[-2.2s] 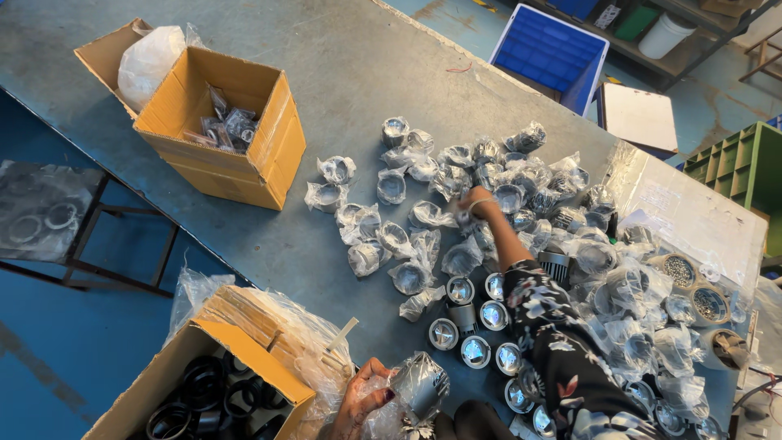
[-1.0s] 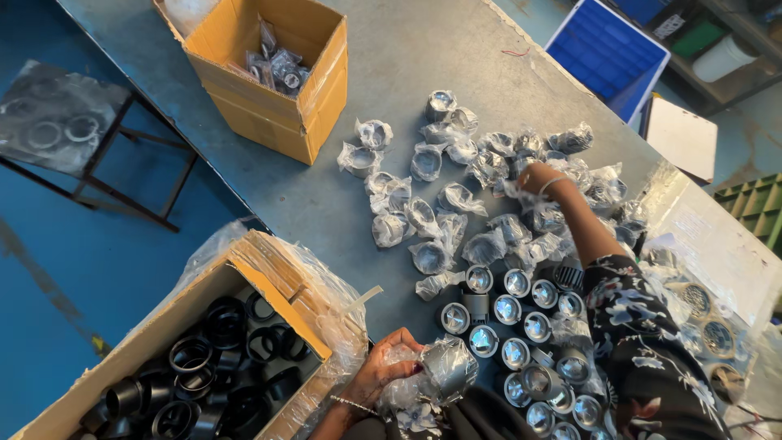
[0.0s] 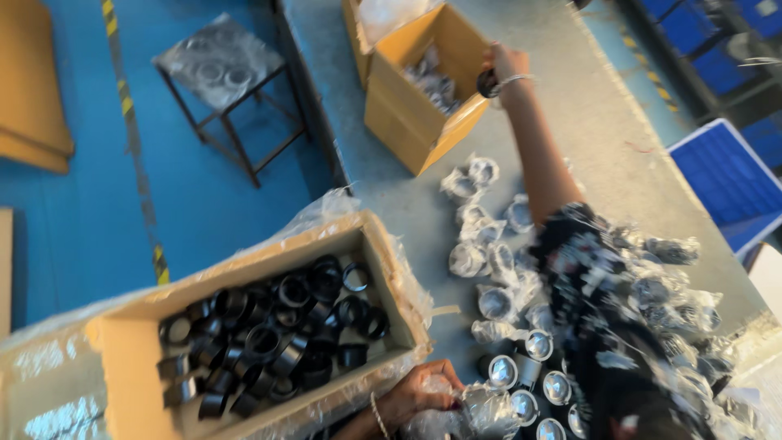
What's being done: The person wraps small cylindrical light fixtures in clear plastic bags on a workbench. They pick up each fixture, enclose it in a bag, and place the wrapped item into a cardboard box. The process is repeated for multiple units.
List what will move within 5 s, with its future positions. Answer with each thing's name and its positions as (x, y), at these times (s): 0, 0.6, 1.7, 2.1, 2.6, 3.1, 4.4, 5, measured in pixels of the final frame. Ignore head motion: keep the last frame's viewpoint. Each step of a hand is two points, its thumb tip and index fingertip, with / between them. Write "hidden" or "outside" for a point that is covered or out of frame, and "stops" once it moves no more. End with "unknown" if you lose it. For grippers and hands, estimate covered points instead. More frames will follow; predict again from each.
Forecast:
grey cylindrical light fixture: (487, 409) outside outside outside outside outside (486, 438) (503, 436)
wad of clear plastic bags: (433, 416) outside (445, 428) (447, 434) (443, 435) (453, 422) (443, 415) (457, 424)
clear plastic bag: (481, 400) (489, 433) (491, 428) (495, 429) (492, 431) (496, 437) (482, 431) (498, 424)
left hand: (453, 402)/(457, 390) (459, 431)/(462, 416) (462, 424)/(464, 412) (467, 426)/(467, 415) (460, 428)/(462, 416) (466, 438)/(468, 424) (459, 404)/(459, 422) (474, 430)/(474, 416)
right hand: (485, 22)/(477, 40) (426, 232)/(403, 207) (568, 265)/(567, 261) (629, 264)/(629, 262) (591, 297)/(578, 295) (619, 283)/(650, 270) (616, 284)/(625, 281) (625, 276)/(629, 271)

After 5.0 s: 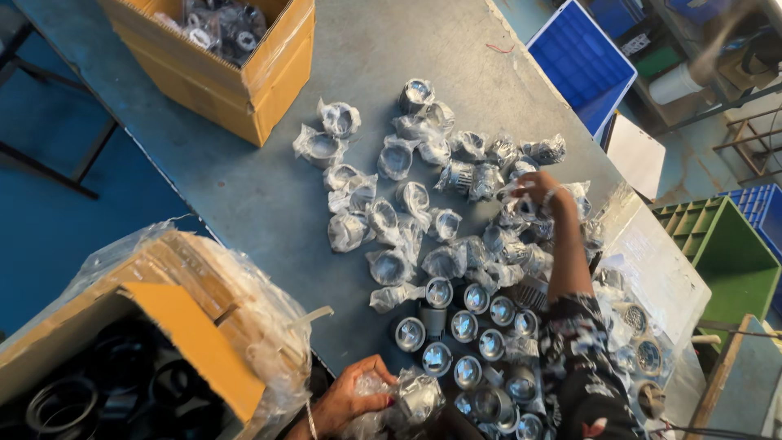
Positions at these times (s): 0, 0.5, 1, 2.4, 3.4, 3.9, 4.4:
grey cylindrical light fixture: (418, 396) (450, 392) (415, 389) (412, 397) (428, 392) (423, 383) outside
wad of clear plastic bags: (371, 403) (405, 407) (369, 407) (372, 394) (388, 397) (373, 396) outside
clear plastic bag: (412, 386) (441, 390) (406, 385) (405, 390) (420, 391) (414, 373) outside
bunch of small bagged parts: (519, 196) (498, 244) (363, 23) hidden hidden hidden hidden
left hand: (389, 403)/(388, 387) (419, 393)/(421, 375) (384, 401)/(385, 380) (385, 411)/(385, 393) (409, 394)/(407, 374) (386, 367)/(387, 359) outside
right hand: (505, 191)/(509, 183) (496, 224)/(489, 208) outside (479, 108)/(477, 105) (232, 392)/(214, 359) (449, 378)/(448, 347) outside/(494, 433)

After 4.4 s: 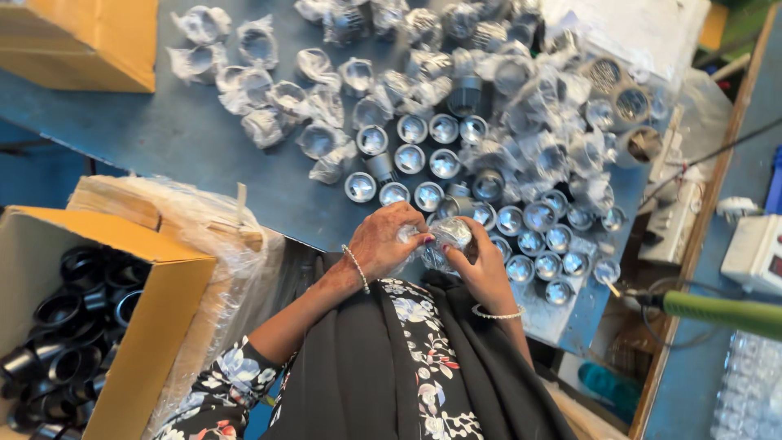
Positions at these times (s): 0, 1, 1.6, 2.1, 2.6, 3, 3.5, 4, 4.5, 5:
grey cylindrical light fixture: (451, 240) (475, 254) (464, 285) (462, 248) (453, 271) (445, 277) (443, 266) (420, 215) (459, 139) (431, 139)
wad of clear plastic bags: (413, 244) (451, 275) (436, 286) (427, 263) (425, 261) (425, 264) (401, 289) (370, 279) (313, 286) (322, 267)
clear plastic bag: (445, 232) (481, 249) (472, 275) (463, 231) (461, 259) (455, 260) (443, 258) (405, 231) (351, 226) (356, 228)
left hand: (429, 241)/(421, 230) (476, 270)/(460, 266) (471, 280)/(454, 277) (441, 245)/(442, 239) (446, 258)/(430, 250) (453, 252)/(442, 248) (427, 260)/(417, 266) (374, 242)/(374, 242) (314, 255)/(311, 253) (318, 242)/(311, 232)
right hand: (447, 251)/(455, 221) (490, 259)/(471, 238) (484, 275)/(485, 270) (509, 228)/(509, 226) (485, 265)/(473, 250) (465, 273)/(470, 263) (465, 264)/(448, 253) (436, 217)/(432, 208) (474, 133)/(479, 134) (426, 130)/(443, 128)

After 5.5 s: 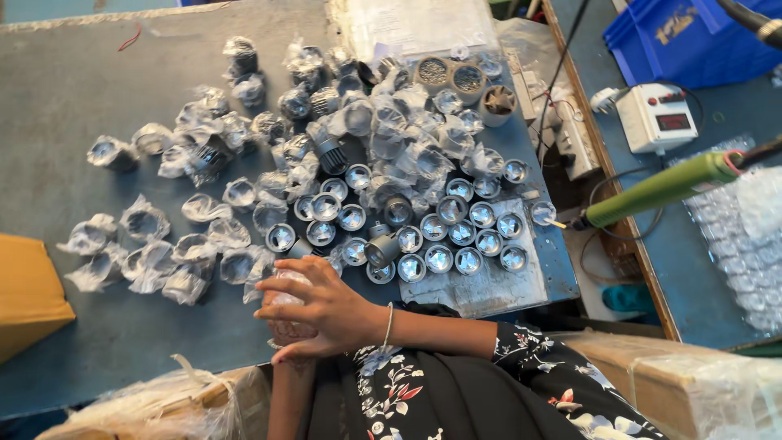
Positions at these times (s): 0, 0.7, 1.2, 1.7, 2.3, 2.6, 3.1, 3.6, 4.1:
wad of clear plastic bags: (288, 306) (324, 292) (332, 305) (324, 308) (314, 305) (309, 304) (272, 304) (271, 301) (320, 285)
grey finned light fixture: (208, 159) (208, 159) (208, 159) (208, 159) (208, 159) (208, 159) (208, 159) (228, 164) (350, 265)
clear plastic bag: (199, 169) (199, 169) (199, 169) (199, 169) (199, 169) (199, 169) (199, 169) (216, 168) (341, 273)
left hand: (305, 291)/(293, 271) (289, 266)/(324, 240) (312, 276)/(314, 250) (316, 282)/(326, 267) (301, 288)/(326, 269) (300, 281)/(307, 273) (266, 294)/(262, 278) (266, 282)/(263, 272) (333, 285)/(325, 271)
right hand: (280, 355)/(266, 311) (308, 268)/(317, 274) (317, 270)/(317, 262) (306, 319)/(305, 283) (283, 302)/(278, 259) (273, 265)/(270, 256) (207, 176)/(160, 146) (222, 185)/(200, 149) (349, 297)/(318, 243)

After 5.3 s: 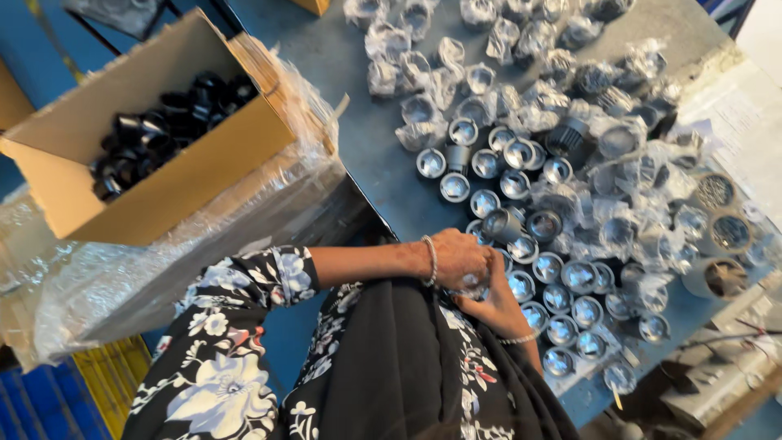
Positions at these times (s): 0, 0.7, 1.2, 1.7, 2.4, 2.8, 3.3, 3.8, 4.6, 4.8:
wad of clear plastic bags: (469, 281) hidden hidden hidden hidden (424, 224) (410, 240) (388, 251) (390, 194) (377, 194)
grey finned light fixture: (481, 279) (435, 239) (433, 244) (436, 238) (441, 245) (442, 255) (436, 257) (433, 247) (470, 214) (534, 192)
clear plastic bag: (475, 284) (430, 238) (430, 247) (434, 236) (439, 241) (440, 248) (431, 250) (423, 247) (436, 194) (419, 183)
left hand: (465, 285)/(474, 284) (427, 240)/(430, 228) (429, 248)/(434, 236) (439, 245)/(436, 238) (436, 231)/(432, 222) (435, 234)/(431, 228) (427, 243)/(428, 236) (411, 254)/(421, 241) (403, 195)/(400, 190) (390, 191)/(388, 187)
right hand: (455, 299)/(478, 246) (431, 254)/(455, 229) (442, 241)/(437, 249) (440, 252)/(446, 237) (453, 261)/(454, 262) (458, 267)/(464, 263) (436, 269)/(441, 262) (434, 269)/(437, 255) (488, 220)/(491, 222) (529, 202)/(537, 202)

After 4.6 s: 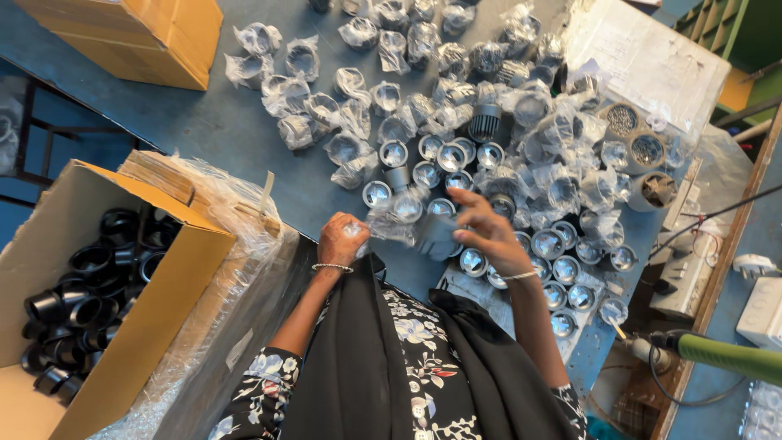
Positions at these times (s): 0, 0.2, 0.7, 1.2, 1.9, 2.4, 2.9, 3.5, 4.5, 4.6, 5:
wad of clear plastic bags: (354, 236) (342, 241) (347, 234) (374, 216) (338, 164) (343, 175) (375, 205) (394, 279) (385, 268) (384, 269) (381, 274)
grey finned light fixture: (440, 235) (484, 187) (470, 197) stops
clear plastic bag: (396, 216) (375, 212) (381, 203) (385, 183) (350, 144) (355, 154) (395, 216) hidden hidden hidden hidden
plastic-wrapped light fixture: hidden hidden hidden (417, 108) (417, 108) (410, 92) (436, 202) (411, 287) (419, 275) (424, 272) (417, 277)
left hand: (367, 232)/(362, 229) (353, 233)/(349, 229) (360, 227)/(357, 224) (375, 194)/(379, 190) (331, 155)/(325, 137) (341, 153)/(338, 153) (387, 192)/(386, 186) (406, 285)/(411, 274) (402, 268)/(401, 261) (401, 265)/(399, 259) (399, 268)/(395, 263)
right hand: (458, 235)/(461, 235) (485, 199)/(491, 195) (462, 198)/(473, 186) (396, 211)/(390, 177) (407, 112)/(398, 73) (403, 105)/(412, 73) (445, 186)/(442, 181) (418, 265)/(415, 273) (430, 259)/(435, 256) (432, 271)/(441, 259) (421, 284)/(425, 267)

